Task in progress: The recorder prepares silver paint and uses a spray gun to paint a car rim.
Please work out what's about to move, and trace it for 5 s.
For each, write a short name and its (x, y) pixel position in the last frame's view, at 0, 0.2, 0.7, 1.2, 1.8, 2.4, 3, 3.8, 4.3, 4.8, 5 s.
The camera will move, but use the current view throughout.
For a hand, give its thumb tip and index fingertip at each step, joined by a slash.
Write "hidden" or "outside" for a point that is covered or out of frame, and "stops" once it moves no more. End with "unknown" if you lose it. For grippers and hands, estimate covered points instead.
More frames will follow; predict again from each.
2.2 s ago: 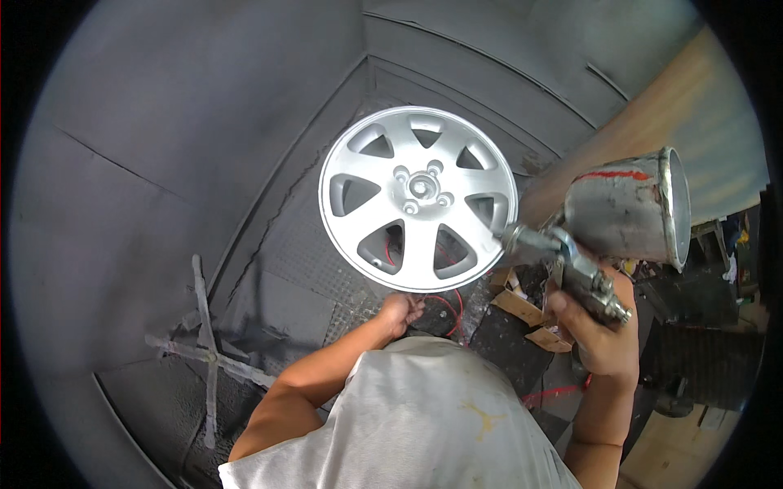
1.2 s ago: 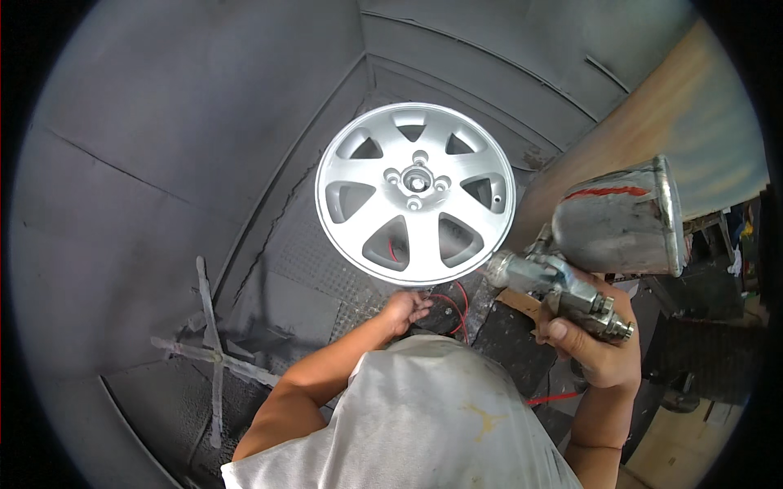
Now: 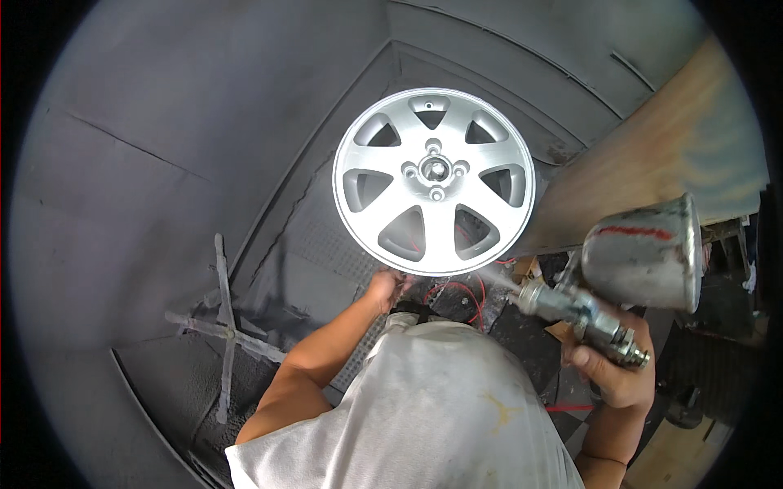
silver seven-spoke car rim: (434, 177) (436, 177) (439, 180) (450, 175) (442, 180) (442, 180) (432, 170) (428, 178) stops
metal paint spray gun: (599, 300) (591, 299) (656, 265) (631, 323) (656, 341) (632, 343) (587, 295) (588, 300) (549, 332) (493, 400) (471, 445)
left hand: (401, 278)/(405, 266) (388, 261)/(391, 254) (382, 231)/(391, 232) (447, 268)/(453, 270) (452, 332)/(454, 327) (446, 315)/(447, 311) (421, 283)/(428, 272) (488, 316)/(486, 314) (484, 385)/(477, 378) (475, 450)/(470, 448) (483, 467)/(478, 463)
right hand: (576, 355)/(573, 297) (563, 360)/(560, 303) (620, 299)/(629, 257) (597, 377)/(599, 329) (624, 386)/(630, 325) (598, 390)/(609, 338) (564, 355)/(562, 310) (561, 317)/(561, 310) (539, 353)/(531, 335) (503, 398)/(495, 387) (487, 432)/(485, 422)

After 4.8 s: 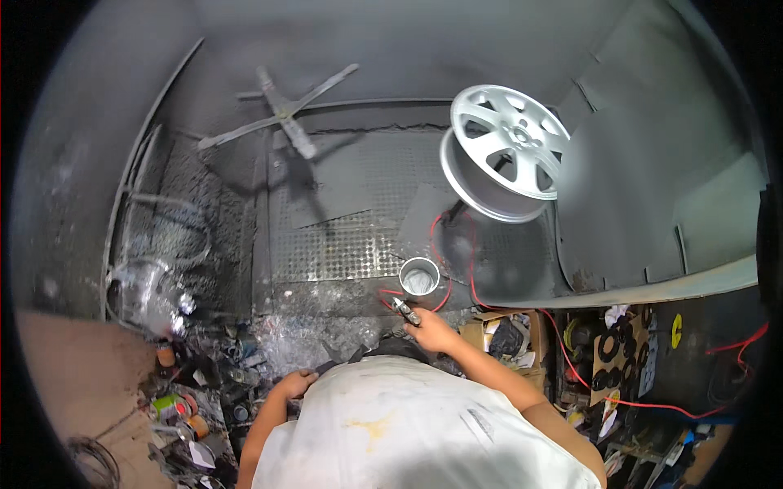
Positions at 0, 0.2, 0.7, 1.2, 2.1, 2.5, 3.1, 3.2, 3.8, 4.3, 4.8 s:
metal paint spray gun: (412, 293) (353, 315) (175, 328) (133, 271) (136, 304) (131, 308) hidden hidden hidden hidden hidden
left hand: (320, 375)/(315, 375) (302, 407)/(301, 403) (312, 458)/(314, 456) (328, 448)/(331, 447) (310, 466)/(311, 466) (354, 450)/(360, 447) outside outside (431, 448)/(431, 444) outside outside
right hand: (407, 327)/(409, 315) (363, 343)/(370, 335) (200, 330)/(201, 325) (129, 243)/(132, 253) (149, 314)/(147, 293) (275, 408)/(267, 405) outside outside outside outside outside

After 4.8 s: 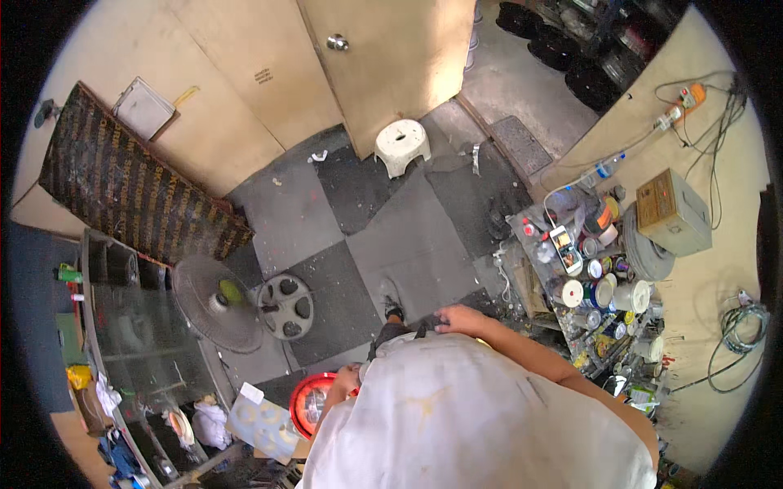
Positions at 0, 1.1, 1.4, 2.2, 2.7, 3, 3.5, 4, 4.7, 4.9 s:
left hand: (357, 365)/(358, 364) (328, 211)/(328, 210) (334, 178)/(335, 178) (345, 198)/(342, 200) (329, 222)/(326, 226) (312, 234)/(312, 237) (272, 249)/(272, 247) (302, 258)/(303, 262) (344, 165)/(347, 174) (369, 202)/(371, 209)
right hand: (437, 329)/(437, 315) (483, 183)/(485, 184) (468, 138)/(473, 140) (473, 177)/(473, 179) (435, 154)/(437, 158) (417, 159)/(419, 163) (374, 168)/(379, 167) (376, 152)/(381, 152) (364, 115)/(368, 115) (332, 134)/(332, 139)

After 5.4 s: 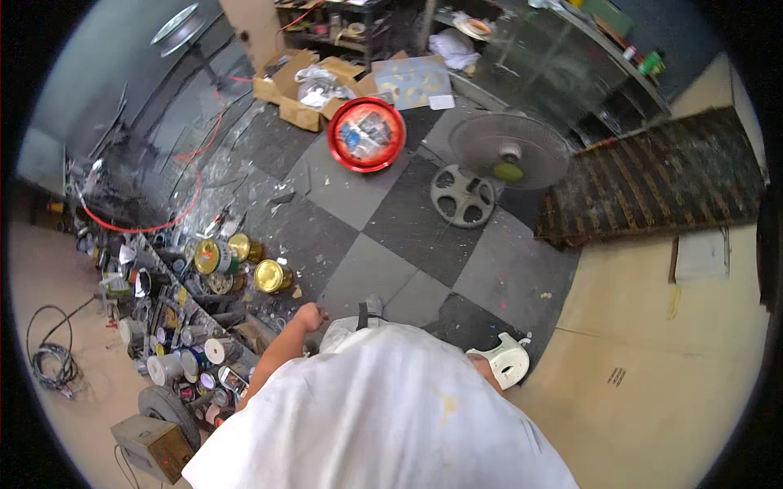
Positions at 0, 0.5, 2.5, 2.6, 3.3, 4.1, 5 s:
left hand: (328, 316)/(325, 318) (312, 289)/(308, 297) (199, 129)/(200, 134) (197, 131)/(198, 137) (148, 60)/(153, 62) (170, 24)/(171, 31) (169, 6)/(172, 8)
right hand: (467, 357)/(467, 359) (442, 268)/(444, 266) (257, 90)/(267, 95) (258, 89)/(268, 93) (202, 39)/(202, 43) (194, 16)/(198, 18) (192, 31)/(193, 34)

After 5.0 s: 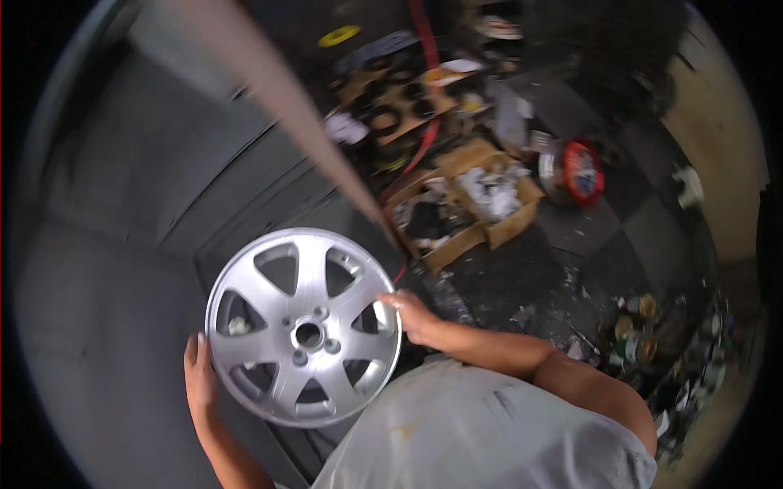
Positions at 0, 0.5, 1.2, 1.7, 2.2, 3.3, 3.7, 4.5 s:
silver seven-spoke car rim: (305, 329) (435, 293) (601, 332) (671, 259) (711, 227) (750, 186) (748, 166) (696, 70)
left hand: (201, 332)/(201, 331) (357, 228)/(369, 236) (614, 241)/(601, 235) (679, 174)/(665, 171) (710, 163)/(695, 161) (744, 143)/(735, 143) (740, 126)/(733, 128) (679, 49)/(672, 54)
right hand: (384, 294)/(380, 299) (529, 324)/(524, 322) (597, 437)/(598, 426) (672, 373)/(669, 368) (729, 306)/(723, 305) unknown

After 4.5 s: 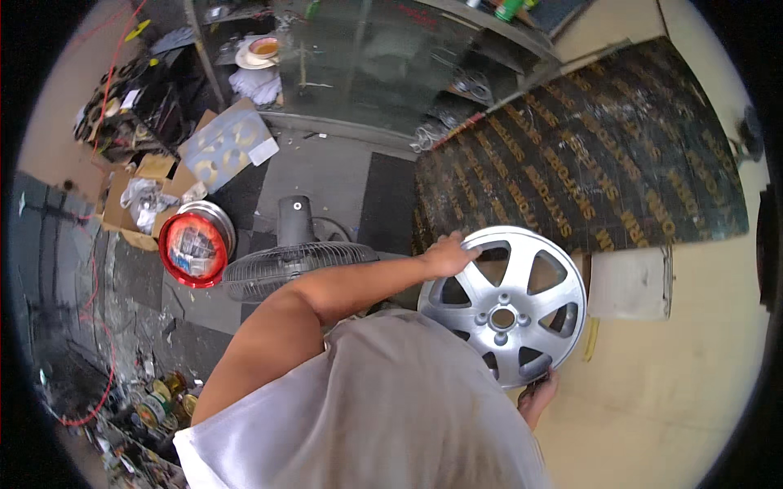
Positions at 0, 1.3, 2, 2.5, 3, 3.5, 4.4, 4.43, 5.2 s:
silver seven-spoke car rim: (503, 309) (421, 122) (378, 107) (351, 112) (338, 166) stops
left hand: (479, 251)/(457, 242) (370, 121)/(358, 144) (320, 114)/(313, 136) (298, 122)/(294, 146) (303, 197)/(308, 214) (310, 204)/(316, 219) (394, 212)/(390, 213) (392, 212)/(387, 213) (384, 229)/(377, 235)
right hand: (549, 369)/(547, 364) (470, 95)/(464, 95) (434, 75)/(429, 77) (402, 72)/(400, 76) (360, 123)/(362, 132) (352, 136)/(361, 145) (396, 183)/(395, 179) (397, 184)/(395, 180) (406, 162)/(405, 163)

